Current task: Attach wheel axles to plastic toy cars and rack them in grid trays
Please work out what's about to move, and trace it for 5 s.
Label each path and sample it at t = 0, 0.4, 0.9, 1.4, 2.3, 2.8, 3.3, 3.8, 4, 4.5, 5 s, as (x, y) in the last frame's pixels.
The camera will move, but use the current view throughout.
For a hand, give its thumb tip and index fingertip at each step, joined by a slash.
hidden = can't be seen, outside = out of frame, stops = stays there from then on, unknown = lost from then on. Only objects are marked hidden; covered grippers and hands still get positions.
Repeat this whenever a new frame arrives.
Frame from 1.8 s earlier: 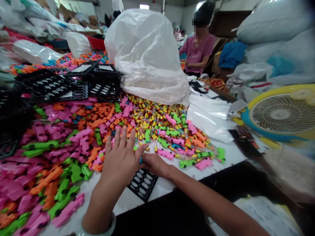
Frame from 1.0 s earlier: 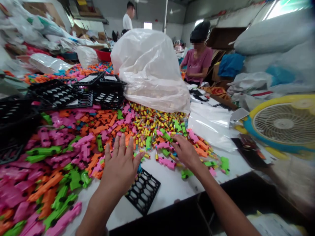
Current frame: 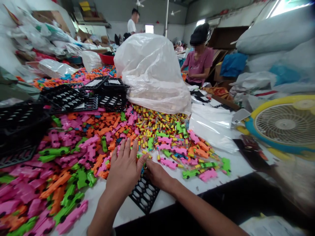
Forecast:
green toy car: hidden hidden (155, 154) (139, 181) (132, 192) (132, 192) (132, 192) hidden hidden hidden hidden
green toy car: hidden hidden (160, 140) (160, 140) (165, 138) (145, 170) (136, 182) (135, 184) (137, 185) (136, 189) (136, 189)
left hand: (146, 156)/(136, 141) (138, 147)/(127, 137) (139, 157)/(134, 143) (138, 157)/(135, 144) (136, 159)/(133, 144) (137, 157)/(137, 146) (141, 158)/(137, 145) (140, 159)/(138, 147) (144, 161)/(138, 147) (142, 163)/(139, 149) (144, 166)/(143, 148)
right hand: (146, 172)/(140, 170) (182, 141)/(182, 141) (157, 167)/(157, 164) (141, 193)/(141, 192) (174, 143)/(173, 140) (142, 184)/(143, 180) (139, 187)/(140, 189) (133, 194)/(140, 193) (136, 195)/(142, 192) (174, 146)/(172, 149) (174, 148)/(174, 151)

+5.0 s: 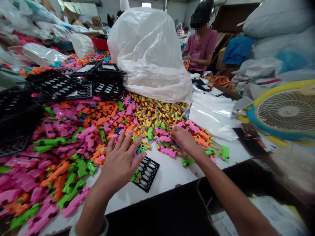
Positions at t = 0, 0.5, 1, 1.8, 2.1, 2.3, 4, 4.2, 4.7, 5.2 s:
pink toy car: (163, 133) (154, 148) (144, 161) (141, 169) (141, 169) (141, 169) hidden hidden hidden hidden
green toy car: hidden (164, 142) (164, 142) (164, 142) (164, 142) (157, 136) hidden hidden hidden hidden
orange toy car: hidden hidden hidden hidden hidden hidden (189, 134) (189, 134) (161, 148) (153, 152)
left hand: (144, 154)/(143, 136) (145, 154)/(143, 136) (144, 154)/(143, 137) (143, 153)/(143, 136) (142, 153)/(143, 137) (142, 153)/(142, 137) (146, 151)/(140, 131) (149, 150)/(144, 133) (148, 156)/(145, 137) (147, 156)/(144, 137)
right hand: (174, 137)/(174, 139) (157, 156)/(160, 155) (143, 170)/(143, 168) (167, 133)/(165, 132) (168, 129)/(166, 129) (161, 142)/(162, 141) (187, 143)/(186, 135) (201, 139)/(198, 138) (153, 159)/(155, 156) (147, 166)/(147, 164)

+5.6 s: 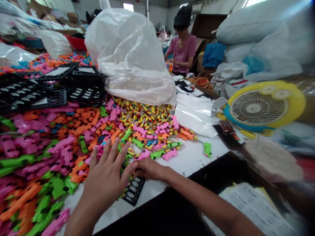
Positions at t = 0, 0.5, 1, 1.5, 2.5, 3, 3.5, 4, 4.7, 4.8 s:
pink toy car: (170, 155) (170, 155) (170, 155) (170, 155) (170, 155) (170, 155) (170, 155) (170, 155) (145, 167) (145, 165)
pink toy car: (143, 156) (143, 156) (143, 156) (143, 156) (145, 153) (135, 187) (131, 192) stops
pink toy car: (159, 146) (159, 146) (155, 148) (136, 166) hidden hidden hidden hidden hidden hidden
left hand: (133, 165)/(128, 144) (135, 162)/(129, 143) (135, 162)/(129, 144) (136, 162)/(130, 144) (132, 157)/(136, 145) (133, 158)/(137, 146) (135, 158)/(136, 146) (135, 157)/(136, 145) (137, 163)/(136, 146) (137, 162)/(136, 146)
right hand: (133, 178)/(130, 178) (175, 141)/(172, 142) (157, 147)/(157, 147) (138, 170)/(139, 171) (152, 158)/(152, 158) (137, 194)/(132, 193) (134, 196)/(131, 193) (181, 152)/(177, 152) (137, 186)/(139, 182) (137, 185)/(138, 180)

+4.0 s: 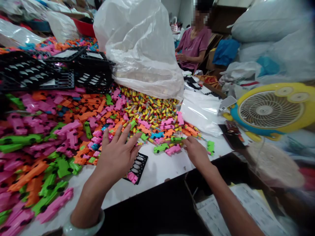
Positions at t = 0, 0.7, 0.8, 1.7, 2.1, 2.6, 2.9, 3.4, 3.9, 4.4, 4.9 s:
pink toy car: (173, 150) (148, 156) (148, 155) (172, 152) (209, 133) (210, 131) (206, 133) stops
green toy car: (160, 148) (160, 148) (160, 148) (160, 148) (160, 148) (160, 148) (162, 147) (157, 152) (156, 157) (146, 161) (142, 163)
left hand: (140, 145)/(142, 134) (142, 150)/(142, 135) (142, 149)/(142, 134) (123, 157)/(130, 135) (125, 142)/(131, 124) (133, 145)/(137, 133) (139, 142)/(136, 133) (140, 143)/(137, 130) (140, 144)/(139, 133) stops
right hand: (185, 146)/(180, 145) (140, 172)/(142, 169) (139, 172)/(140, 167) (171, 167)/(169, 163) (214, 145)/(213, 142) (215, 138)/(214, 134) (169, 141)/(164, 140) (168, 154)/(167, 154) (150, 168)/(152, 166) (139, 174)/(141, 174) (140, 175)/(141, 177)

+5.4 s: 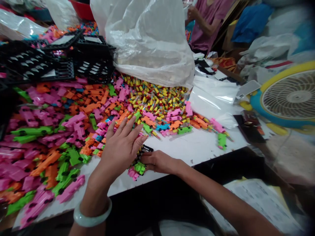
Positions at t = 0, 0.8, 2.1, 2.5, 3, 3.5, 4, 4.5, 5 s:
pink toy car: (188, 109) (188, 109) (188, 109) (188, 109) (188, 109) (190, 108) (153, 144) (144, 155) (142, 156)
green toy car with orange tip: (147, 128) (149, 129) (149, 152) (142, 160) (139, 163) stops
green toy car: (185, 130) (185, 130) (185, 130) (185, 130) (185, 130) (184, 131) (190, 138) stops
left hand: (143, 138)/(143, 127) (141, 138)/(142, 127) (142, 139)/(144, 127) (143, 139)/(144, 128) (142, 142)/(143, 129) (143, 138)/(141, 124) (142, 139)/(143, 126) (148, 143)/(145, 125) (146, 142)/(145, 126)
right hand: (140, 171)/(143, 171) (159, 140)/(158, 137) (144, 166)/(146, 161) (145, 164)/(147, 169) (167, 137)/(163, 135) (186, 119)/(186, 120) (149, 156)/(148, 158) (150, 162)/(143, 160) (186, 124)/(180, 120)

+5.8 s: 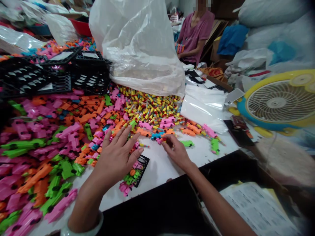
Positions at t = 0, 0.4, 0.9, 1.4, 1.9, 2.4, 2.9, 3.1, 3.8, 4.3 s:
orange toy car: (168, 134) (166, 134) (162, 160) (164, 161) (162, 161) (162, 160) (163, 152) (157, 151) (144, 161) hidden
left hand: (141, 149)/(140, 134) (145, 174)/(151, 149) (171, 162)/(166, 160) (172, 162)/(166, 161) (170, 162)/(164, 161) (170, 162)/(164, 161) (176, 171)/(169, 164) (168, 206)/(169, 194) (148, 154)/(146, 137) (151, 154)/(145, 135)
right hand: (163, 143)/(162, 140) (172, 135)/(169, 132) (179, 166)/(175, 160) (177, 166)/(172, 163) (174, 168)/(169, 162) (171, 166)/(172, 166) (172, 158)/(169, 155) (154, 161)/(152, 160) (145, 166)/(138, 161) (177, 158)/(173, 156)

